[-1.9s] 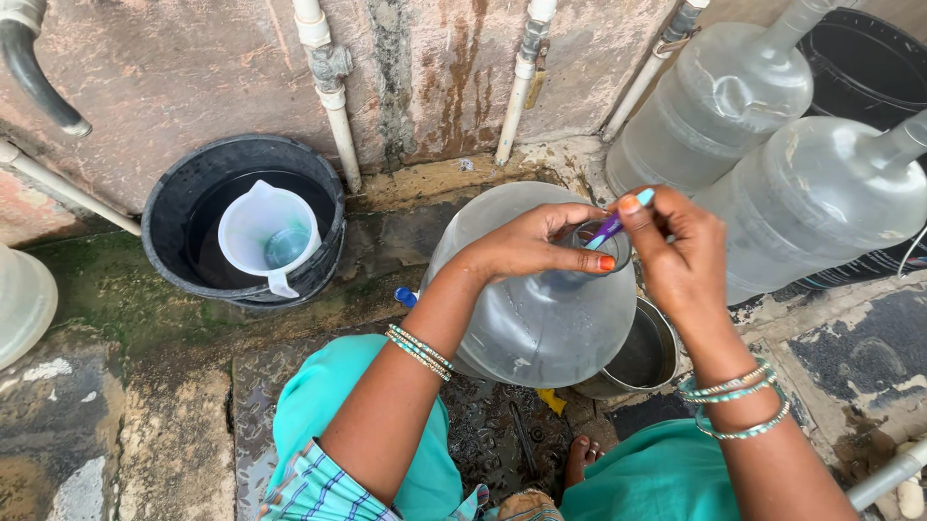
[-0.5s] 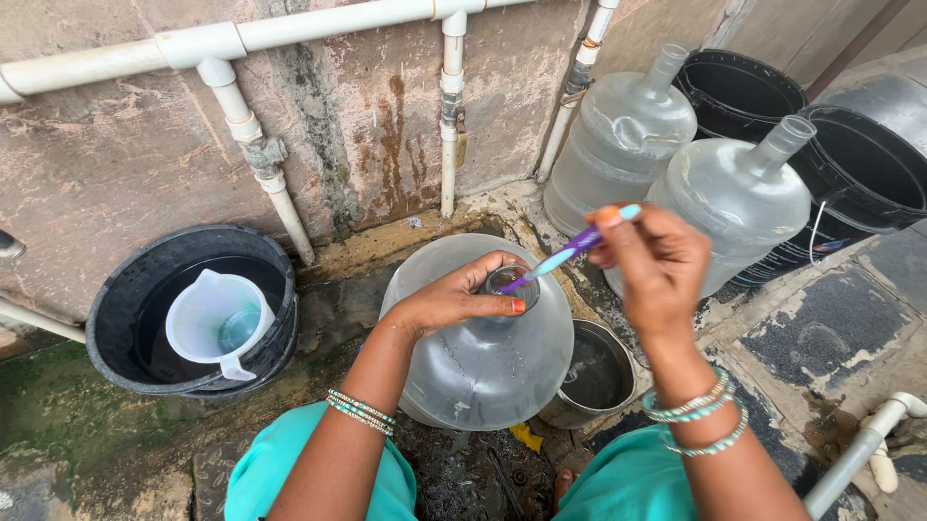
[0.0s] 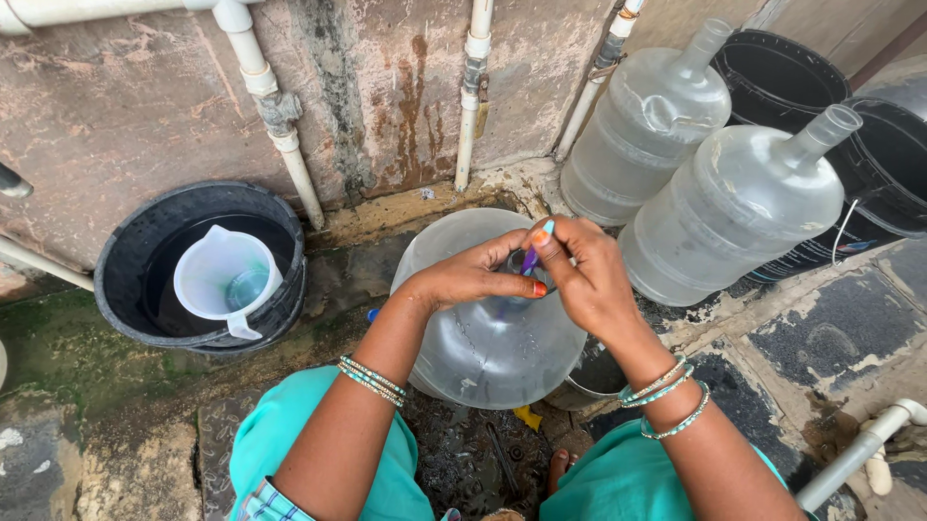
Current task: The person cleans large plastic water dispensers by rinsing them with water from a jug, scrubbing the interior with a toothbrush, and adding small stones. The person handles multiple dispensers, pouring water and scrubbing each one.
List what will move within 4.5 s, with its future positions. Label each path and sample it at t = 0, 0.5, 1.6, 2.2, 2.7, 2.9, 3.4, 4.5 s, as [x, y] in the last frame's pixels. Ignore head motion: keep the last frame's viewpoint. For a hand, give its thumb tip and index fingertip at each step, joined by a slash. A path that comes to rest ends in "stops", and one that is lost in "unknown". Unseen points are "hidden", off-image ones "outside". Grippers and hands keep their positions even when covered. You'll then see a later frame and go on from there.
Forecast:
purple and teal toothbrush: [530, 258] [525, 261] [588, 264] [530, 283] [531, 269] [542, 262] [540, 281] [558, 282]
left hand: [538, 294]/[556, 251] [535, 303]/[558, 248] [535, 306]/[558, 269] [527, 323]/[551, 292] [535, 326]/[561, 268] [565, 310]/[543, 239] [531, 335]/[554, 264] [501, 340]/[540, 292]
right hand: [543, 232]/[540, 240] [532, 237]/[534, 246] [608, 234]/[597, 244] [534, 292]/[531, 282] [555, 240]/[546, 247] [562, 236]/[558, 240] [552, 252]/[545, 258] [588, 247]/[578, 257]

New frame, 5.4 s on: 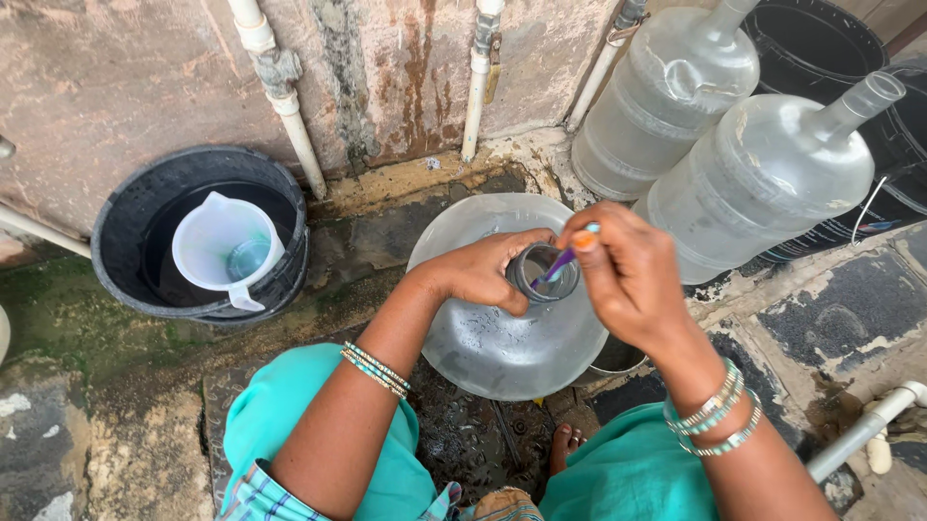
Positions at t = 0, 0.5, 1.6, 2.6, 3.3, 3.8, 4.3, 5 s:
purple and teal toothbrush: [562, 260] [608, 261] [550, 248] [533, 256] [555, 237] [563, 239] [561, 247] [572, 289]
clear plastic water dispenser with blue tap: [508, 297] [510, 297] [504, 286] [502, 284] [502, 278] [502, 273] [496, 275] [495, 277]
left hand: [520, 310]/[560, 258] [519, 308]/[560, 258] [511, 308]/[543, 231] [504, 295]/[547, 228] [549, 285]/[545, 209] [508, 192]/[540, 197] [503, 195]/[542, 209] [489, 178]/[560, 218]
right hand: [585, 232]/[578, 247] [655, 227]/[634, 241] [579, 214]/[566, 225] [555, 214]/[556, 223] [579, 205]/[579, 214] [606, 218]/[619, 248] [598, 227]/[615, 261] [612, 249]/[616, 256]

